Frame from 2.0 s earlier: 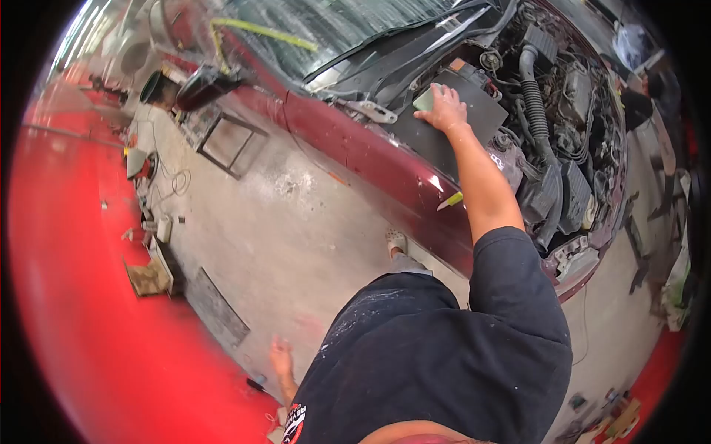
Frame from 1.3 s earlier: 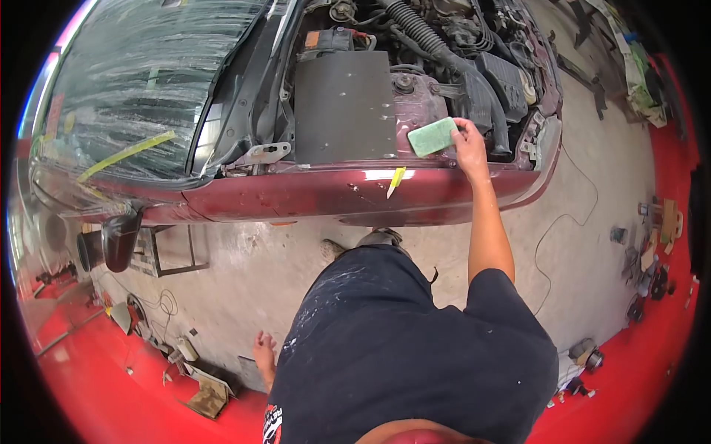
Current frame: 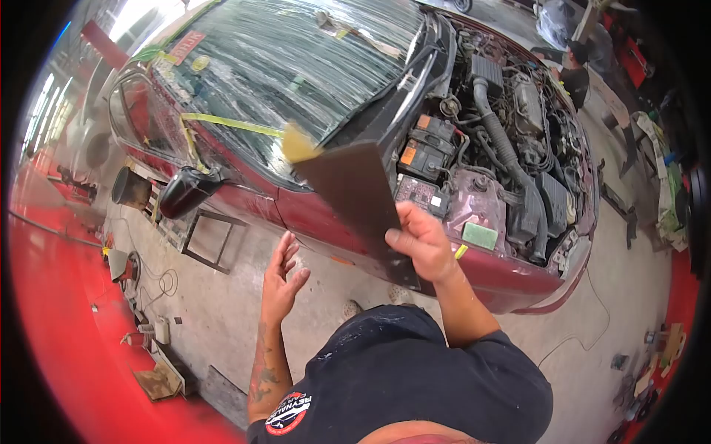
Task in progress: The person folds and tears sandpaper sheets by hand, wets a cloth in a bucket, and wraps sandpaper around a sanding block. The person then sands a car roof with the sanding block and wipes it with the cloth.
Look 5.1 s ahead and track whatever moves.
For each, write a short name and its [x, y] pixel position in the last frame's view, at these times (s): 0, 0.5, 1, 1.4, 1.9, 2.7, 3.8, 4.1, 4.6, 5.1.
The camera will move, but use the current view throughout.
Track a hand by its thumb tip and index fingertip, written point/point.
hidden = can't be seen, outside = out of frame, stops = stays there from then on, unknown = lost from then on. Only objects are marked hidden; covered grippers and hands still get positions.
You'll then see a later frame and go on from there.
yellow-backed dark sandpaper sheet: [358, 205] [309, 246] [303, 238] [278, 240] [317, 250] [295, 276] [295, 272] [296, 274] [299, 277] [302, 278]
left hand: [307, 267]/[286, 232] [257, 264]/[258, 251] [267, 293]/[270, 272] [270, 288]/[269, 279] [291, 309]/[292, 285] [271, 293]/[268, 280] [271, 292]/[274, 282] stops
right hand: [388, 237]/[378, 213] [372, 222]/[360, 201] [342, 228]/[321, 232] [320, 255]/[315, 239] [331, 229]/[322, 241] [311, 261]/[305, 244] [314, 258]/[315, 254] stops

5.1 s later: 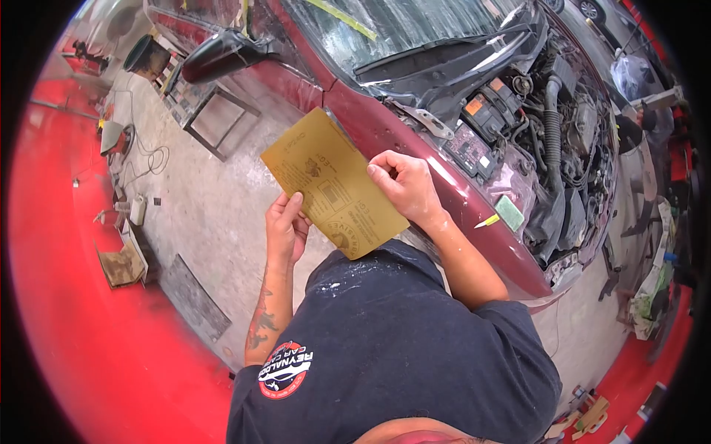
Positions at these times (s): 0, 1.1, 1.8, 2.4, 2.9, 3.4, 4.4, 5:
yellow-backed dark sandpaper sheet: [334, 184] [348, 173] [355, 162] [357, 151] [353, 157] [321, 168] [346, 238] [349, 232]
left hand: [299, 194]/[306, 183] [327, 195]/[327, 216] [342, 208]/[330, 213] [348, 221]/[339, 234] [315, 190]/[316, 180] [280, 179]/[282, 182] [339, 224]/[336, 222] [338, 219]/[336, 216]
right hand: [372, 168]/[372, 169] [399, 153]/[399, 152] [407, 154]/[406, 153] [414, 148]/[409, 150] [407, 150]/[404, 152] [378, 187]/[386, 141] [353, 215]/[358, 215] [359, 215]/[362, 214]

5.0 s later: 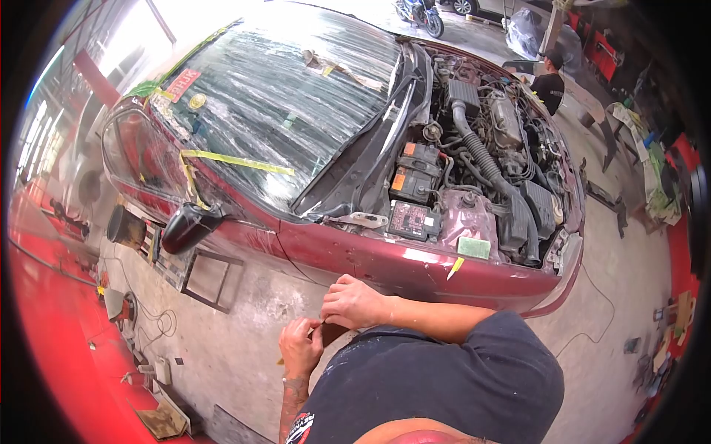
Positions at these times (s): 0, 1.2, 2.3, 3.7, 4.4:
yellow-backed dark sandpaper sheet: [331, 334] [331, 333] [330, 332] [320, 347] [321, 341]
left hand: [320, 328]/[317, 326] [319, 326]/[316, 323] [314, 331]/[308, 331] [297, 331]/[292, 339] [301, 334]/[298, 327]
right hand: [331, 319]/[332, 317] [327, 320]/[327, 318] [318, 305]/[320, 303] [310, 326]/[298, 318] [314, 325]/[311, 323]

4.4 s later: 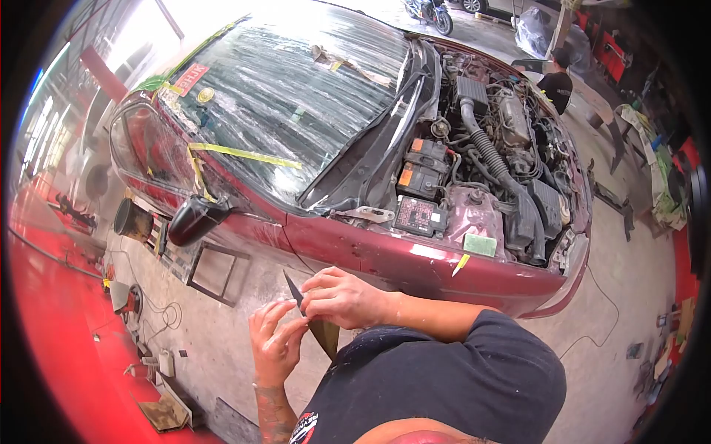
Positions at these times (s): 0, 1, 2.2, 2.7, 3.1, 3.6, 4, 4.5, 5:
yellow-backed dark sandpaper sheet: [323, 333] [331, 325] [346, 284] [332, 313] [324, 313] [316, 321] [317, 318] [321, 317] [327, 309]
left hand: [303, 326]/[301, 318] [300, 310]/[298, 312] [281, 266]/[302, 262] [280, 307]/[289, 304] [273, 309]/[265, 298] [274, 279]/[276, 269] [277, 276]/[277, 273] [281, 270]/[280, 268] [290, 263]/[282, 252]
right hand: [317, 317]/[314, 315] [310, 312]/[313, 306] [308, 220]/[312, 218] [343, 256]/[348, 262] [334, 251]/[342, 255] [315, 256]/[320, 259] [316, 256]/[318, 253] [291, 266]/[294, 268] [290, 256]/[293, 262]

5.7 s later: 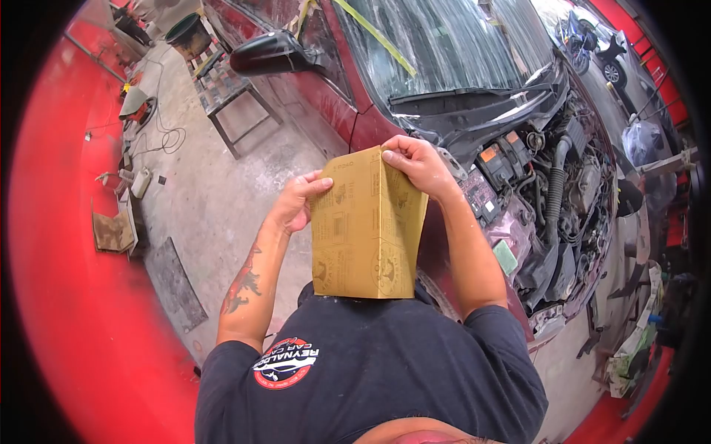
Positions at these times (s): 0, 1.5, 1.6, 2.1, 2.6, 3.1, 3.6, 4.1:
yellow-backed dark sandpaper sheet: [367, 225] [347, 223] [350, 224] [350, 208] [353, 209] [356, 214] [348, 212] [349, 217]
left hand: [331, 178]/[343, 177] [290, 194]/[303, 185] [289, 196]/[301, 185] [288, 207]/[302, 194] [285, 213]/[300, 202] [282, 220]/[295, 209] [283, 212]/[295, 199] [273, 216]/[290, 208]
right hand: [383, 155]/[380, 156] [404, 193]/[393, 180] [402, 198]/[389, 185] [420, 185]/[403, 182] [422, 186]/[404, 185] [420, 191]/[404, 187] [424, 175]/[414, 170] [422, 173]/[413, 172]

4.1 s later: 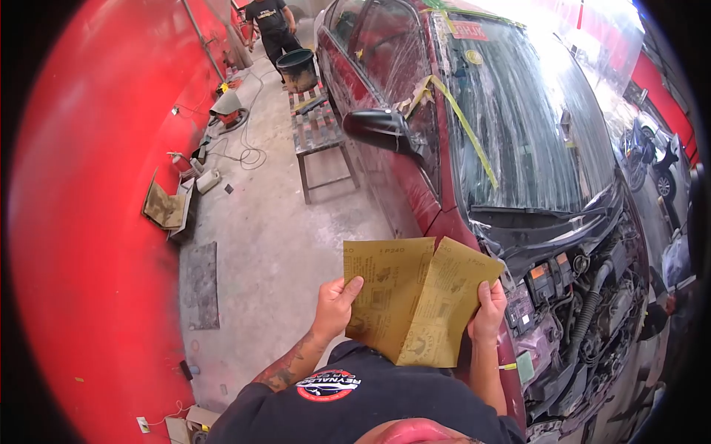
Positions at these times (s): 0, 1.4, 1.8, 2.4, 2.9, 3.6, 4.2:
yellow-backed dark sandpaper sheet: [419, 300] [411, 305] [413, 307] [406, 297] [409, 310] [346, 291] [411, 335]
yellow-backed sandpaper half sheet: hidden hidden hidden hidden hidden [533, 298] [495, 293]
left hand: [359, 279]/[372, 277] [355, 286]/[364, 281] [345, 284]/[355, 278] [355, 297]/[364, 288] [350, 307]/[360, 298] [322, 297]/[330, 296] [389, 346]/[391, 348]
right hand: [485, 280]/[478, 277] [485, 284]/[478, 285] [494, 283]/[486, 281] [460, 318]/[475, 290] [465, 317]/[475, 292] [549, 309]/[547, 304] [516, 298]/[513, 291]

